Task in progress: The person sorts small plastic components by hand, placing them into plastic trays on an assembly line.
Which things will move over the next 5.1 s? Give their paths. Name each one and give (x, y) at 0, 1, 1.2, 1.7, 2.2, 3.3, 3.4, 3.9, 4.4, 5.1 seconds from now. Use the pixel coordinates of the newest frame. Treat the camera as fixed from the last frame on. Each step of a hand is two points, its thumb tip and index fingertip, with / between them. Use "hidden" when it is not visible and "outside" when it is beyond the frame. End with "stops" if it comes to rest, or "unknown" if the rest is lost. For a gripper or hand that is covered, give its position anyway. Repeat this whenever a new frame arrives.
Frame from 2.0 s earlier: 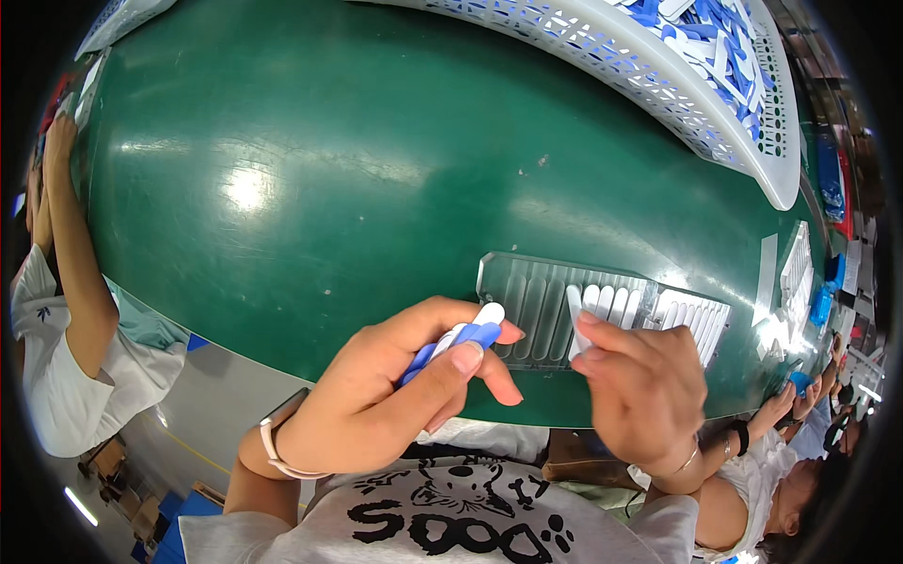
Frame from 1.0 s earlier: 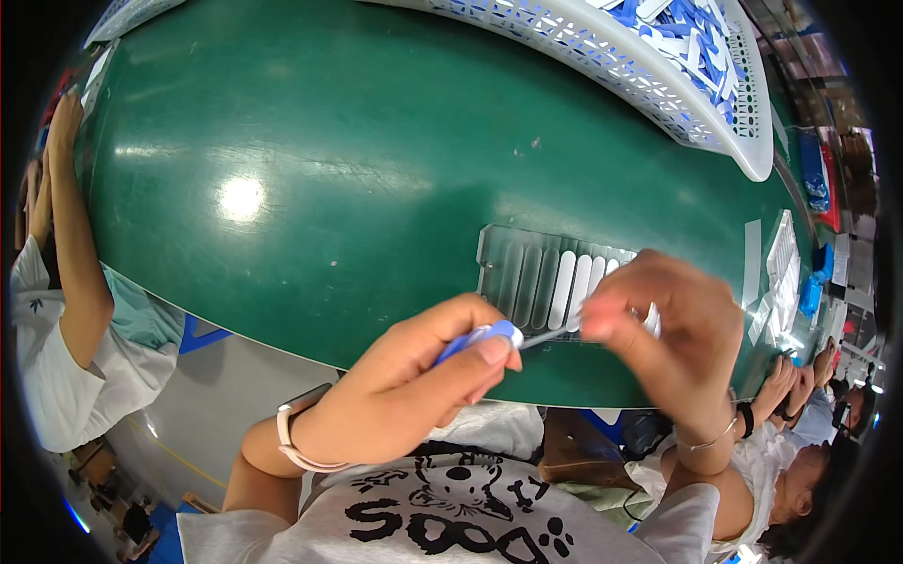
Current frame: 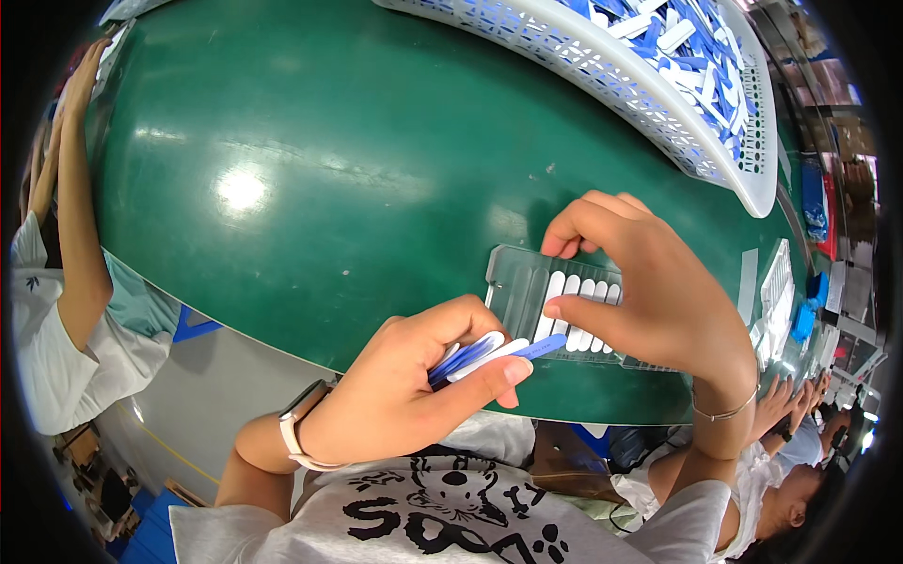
bunch of blue and white plastic strips: (476, 357) (457, 292) (464, 314) (488, 323) (440, 328) (418, 339) (420, 335) (447, 315) (457, 264) (402, 245)
clear slotted plastic tray: (570, 305) (570, 305) (570, 305) (570, 305) (570, 305) (587, 313) (604, 322) (623, 330) (708, 328) (708, 328)
clear slotted plastic tray: (678, 328) (678, 328) (678, 328) (678, 328) (678, 328) (678, 328) (679, 336) (687, 339) (726, 356) (726, 356)
clear slotted plastic tray: hidden hidden hidden hidden hidden (790, 231) (790, 231) (790, 231) (790, 231) (623, 379)
blue and white plastic strip: (567, 306) (567, 306) (567, 306) (567, 306) (567, 306) hidden hidden (564, 324) (654, 330) hidden
blue and white plastic strip: (550, 306) (552, 302) (552, 302) (552, 302) (552, 302) hidden hidden (547, 320) (645, 325) hidden
blue and white plastic strip: (536, 348) (536, 306) (543, 309) (543, 309) (543, 309) hidden hidden (531, 318) (635, 321) hidden
blue and white plastic strip: hidden hidden hidden (518, 327) (512, 383) (525, 309) (515, 311) (509, 315) (625, 316) hidden
left hand: (511, 369)/(493, 363) (469, 302)/(496, 262) (462, 315)/(474, 239) (486, 335)/(502, 261) (472, 322)/(505, 299) (464, 345)/(436, 349) (460, 338)/(432, 345) (486, 311)/(457, 314) (474, 267)/(447, 271) (422, 237)/(406, 248)
right hand: (573, 304)/(571, 254) (531, 374)/(538, 333) (526, 362)/(538, 315) (524, 345)/(528, 320) (557, 399)/(537, 416) (531, 357)/(536, 236) (534, 362)/(551, 245) (536, 373)/(570, 277) (722, 303)/(730, 257) (620, 414)/(678, 257)

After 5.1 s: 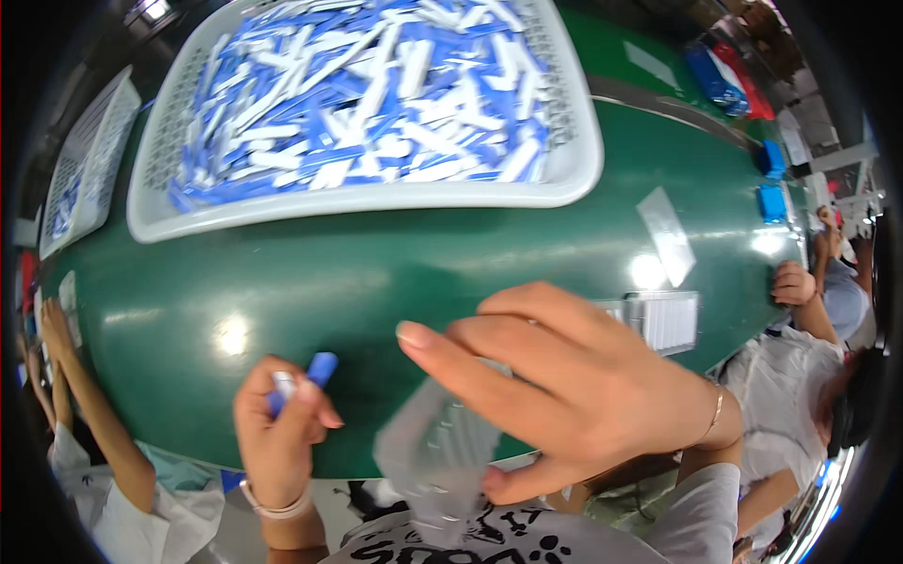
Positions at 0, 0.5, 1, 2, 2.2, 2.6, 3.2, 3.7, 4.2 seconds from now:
bunch of blue and white plastic strips: (291, 388) (346, 437) (418, 432) (388, 432) (387, 434) (391, 436) (382, 426) (381, 431) (394, 431)
clear slotted plastic tray: (444, 444) (446, 367) stops
blue and white plastic strip: hidden (400, 422) (514, 350) (497, 364) (497, 364) (497, 364) (497, 364) (505, 342) (503, 357)
blue and white plastic strip: hidden hidden hidden (453, 428) (453, 428) (527, 396) (493, 360) stops
blue and white plastic strip: hidden hidden hidden hidden hidden hidden (443, 398) (449, 408) (467, 415)
left hand: (298, 378)/(297, 387) (386, 435)/(366, 444) (416, 431)/(462, 424) (420, 425)/(443, 405) (429, 427)/(447, 409) (432, 428)/(442, 412) (413, 411)/(415, 374) (415, 415)/(411, 384) (438, 418)/(429, 386)
right hand: (499, 458)/(445, 330) (475, 425)/(440, 356) (517, 357)/(512, 321) (515, 450)/(499, 437) (508, 448)/(496, 436) (518, 411)/(522, 386) (543, 392)/(516, 374) (547, 387)/(523, 354) (514, 427)/(505, 383)

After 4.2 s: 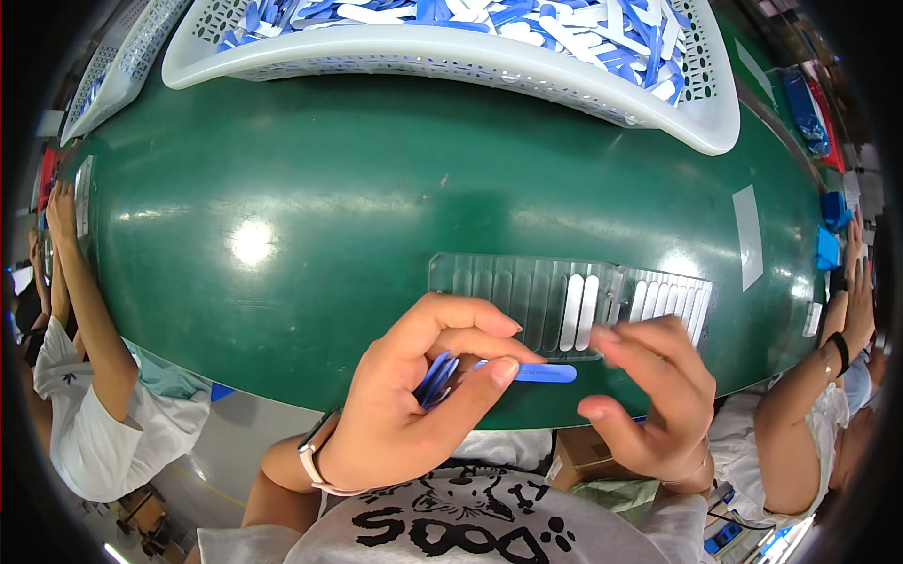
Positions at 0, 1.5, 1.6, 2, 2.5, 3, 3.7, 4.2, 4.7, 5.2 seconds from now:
bunch of blue and white plastic strips: (443, 376) (446, 399) (450, 395) (473, 383) (477, 359) (448, 342) (459, 399) (380, 366) (417, 413) (385, 353)
blue and white plastic strip: (536, 372) hidden hidden hidden hidden (554, 307) (554, 307) (554, 307) hidden hidden
blue and white plastic strip: hidden hidden hidden (501, 351) (507, 334) (554, 298) (536, 307) (536, 307) hidden hidden
blue and white plastic strip: hidden hidden hidden hidden hidden hidden (495, 380) (526, 306) (505, 313) hidden
blue and white plastic strip: hidden hidden hidden hidden hidden hidden hidden hidden (481, 388) (520, 296)
left hand: (502, 370)/(502, 328) (372, 304)/(490, 274) (379, 305)/(492, 278) (486, 356)/(524, 314) (479, 358)/(517, 375) (458, 340)/(491, 354) (504, 410)/(506, 406) (400, 368)/(408, 276) (470, 421)/(495, 397) (402, 346)/(422, 278)
right hand: (575, 397)/(588, 343) (468, 402)/(463, 374) (469, 398)/(464, 367) (529, 333)/(512, 307) (548, 328)/(528, 299) (586, 331)/(588, 316) (515, 399)/(526, 355) (538, 361)/(536, 341) (499, 394)/(489, 359) (532, 344)/(530, 335)

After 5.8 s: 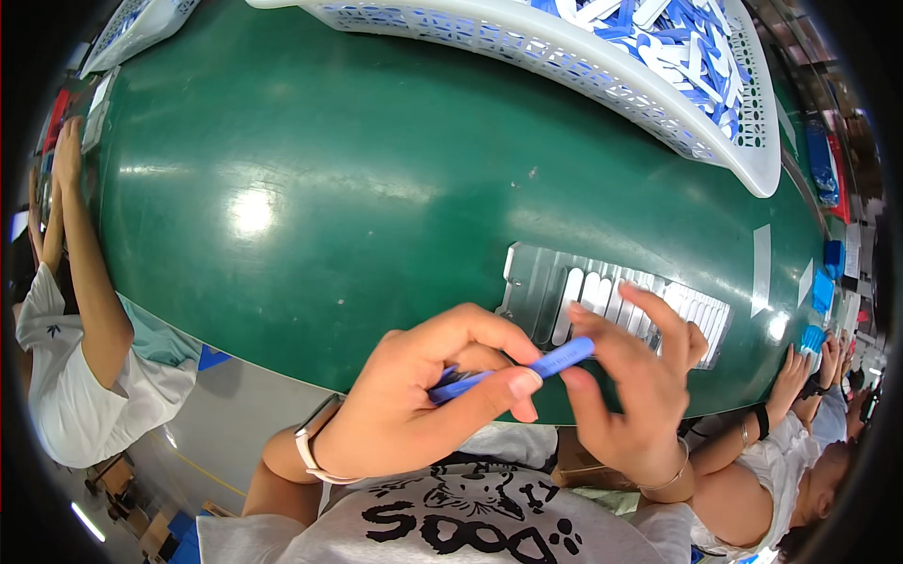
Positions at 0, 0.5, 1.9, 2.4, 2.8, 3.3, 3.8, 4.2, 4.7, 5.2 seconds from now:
bunch of blue and white plastic strips: (463, 382) (411, 358) (425, 351) (453, 316) (472, 292) (547, 356) (623, 420) (424, 332) (483, 348) (579, 381)
clear slotted plastic tray: (694, 323) (694, 323) (694, 323) (694, 323) (694, 323) (745, 340) stops
clear slotted plastic tray: (584, 300) (584, 300) (584, 300) (582, 308) (579, 305) (665, 335) (693, 338) stops
clear slotted plastic tray: hidden hidden (795, 252) (795, 252) (795, 252) (779, 243) (716, 354) (542, 314) (564, 321) (564, 321)
blue and white plastic strip: hidden hidden hidden (636, 319) (627, 314) (695, 336) (707, 338) (715, 339) stops
blue and white plastic strip: hidden hidden hidden (624, 317) (616, 312) (688, 336) (701, 338) (710, 340) stops
blue and white plastic strip: hidden hidden hidden (610, 315) (601, 310) (680, 336) (693, 339) (702, 341) stops
blue and white plastic strip: hidden hidden hidden (596, 317) (587, 312) (672, 340) (686, 342) (696, 343) stops
blue and white plastic strip: hidden hidden hidden (584, 311) (573, 305) (661, 336) (678, 340) (690, 343) stops
blue and white plastic strip: (567, 305) hidden hidden (566, 308) (555, 303) (648, 336) (667, 340) (681, 343) stops
blue and white plastic strip: (556, 360) (559, 291) (541, 311) (549, 305) (537, 299) (636, 336) (656, 340) (671, 343) stops
blue and white plastic strip: hidden hidden (550, 307) (530, 307) (519, 295) (623, 333) (645, 339) (661, 344) stops
left hand: (512, 379)/(522, 353) (397, 285)/(442, 235) (499, 358)/(495, 317) (515, 350)/(500, 247) (510, 309)/(499, 243) (615, 356)/(617, 285) (657, 431)/(681, 353) (482, 336)/(479, 346) (491, 350)/(539, 255) (606, 385)/(619, 369)
right hand: (586, 355)/(595, 332) (570, 332)/(579, 313) (594, 301)/(585, 288) (646, 257)/(662, 194) (748, 293)/(761, 276) (786, 221)/(798, 219) (745, 359)/(757, 259) (593, 501)/(580, 485) (526, 388)/(522, 378) (519, 418)/(515, 408)

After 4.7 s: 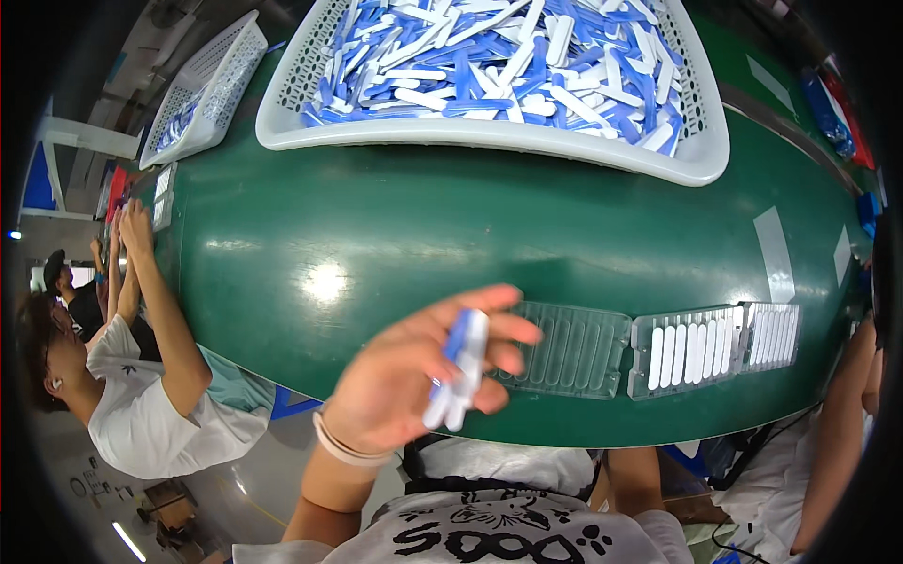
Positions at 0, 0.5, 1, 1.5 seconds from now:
bunch of blue and white plastic strips: (459, 367) (560, 397) (587, 397) (564, 407)
left hand: (455, 364)/(511, 292) (583, 399)/(608, 386) (586, 404)/(625, 384) (581, 420)/(587, 414)
right hand: (570, 425)/(566, 415) (564, 454)/(560, 444) (544, 469)/(537, 459) (538, 477)/(526, 470)

